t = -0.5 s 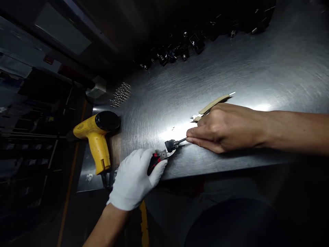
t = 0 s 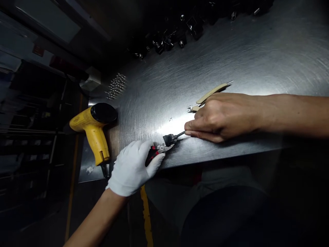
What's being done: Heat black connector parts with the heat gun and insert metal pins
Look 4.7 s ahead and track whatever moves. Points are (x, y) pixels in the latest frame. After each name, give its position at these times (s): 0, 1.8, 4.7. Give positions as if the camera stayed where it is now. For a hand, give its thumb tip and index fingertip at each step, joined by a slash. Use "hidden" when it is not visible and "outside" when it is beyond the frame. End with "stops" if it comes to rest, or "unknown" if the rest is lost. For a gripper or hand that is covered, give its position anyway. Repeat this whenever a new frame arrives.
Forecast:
red and black handled pliers: (159, 149) (164, 146) (140, 133)
small black connector part: (168, 139) (173, 134) (144, 120)
left hand: (161, 154)/(153, 145) (165, 155)/(152, 146) (143, 149)/(136, 136)

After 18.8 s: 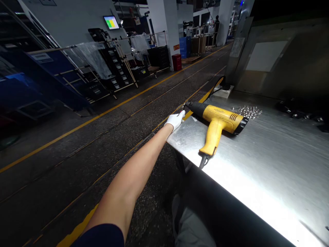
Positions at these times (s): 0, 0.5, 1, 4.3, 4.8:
red and black handled pliers: (181, 110) (186, 109) (178, 108) (300, 229) (297, 227)
small black connector part: hidden hidden (177, 92) (291, 202) (289, 199)
cream handled cutters: hidden hidden outside (313, 212) (310, 209)
left hand: (185, 111)/(186, 118) (185, 113)/(184, 116) (174, 104)/(186, 117) (297, 224)/outside (290, 224)/outside

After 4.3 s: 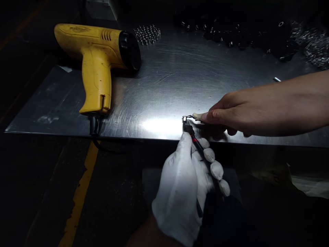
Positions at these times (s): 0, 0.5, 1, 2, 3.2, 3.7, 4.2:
cream handled cutters: (200, 117) (199, 116) (197, 115) (195, 116) hidden hidden (191, 116)
left hand: (191, 135)/(213, 146) (188, 138)/(207, 145) (185, 140)/(205, 147) (187, 133)/(206, 143) (185, 134)/(208, 144) (189, 135)/(209, 146) (187, 137)/(205, 148)

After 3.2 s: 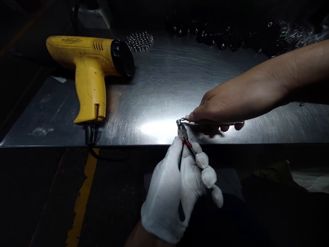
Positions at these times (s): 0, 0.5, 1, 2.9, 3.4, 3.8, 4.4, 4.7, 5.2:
red and black handled pliers: (185, 141) (185, 142) (183, 141) (180, 142) (179, 141) stops
cream handled cutters: hidden hidden (187, 118) (183, 119) (181, 119) stops
left hand: (182, 138)/(205, 148) (185, 139)/(206, 150) (185, 141)/(202, 151) (177, 142)/(192, 149) (176, 143)/(192, 150) (179, 144)/(193, 151) (178, 143)/(190, 150) (175, 137)/(187, 143) (177, 138)/(185, 142)

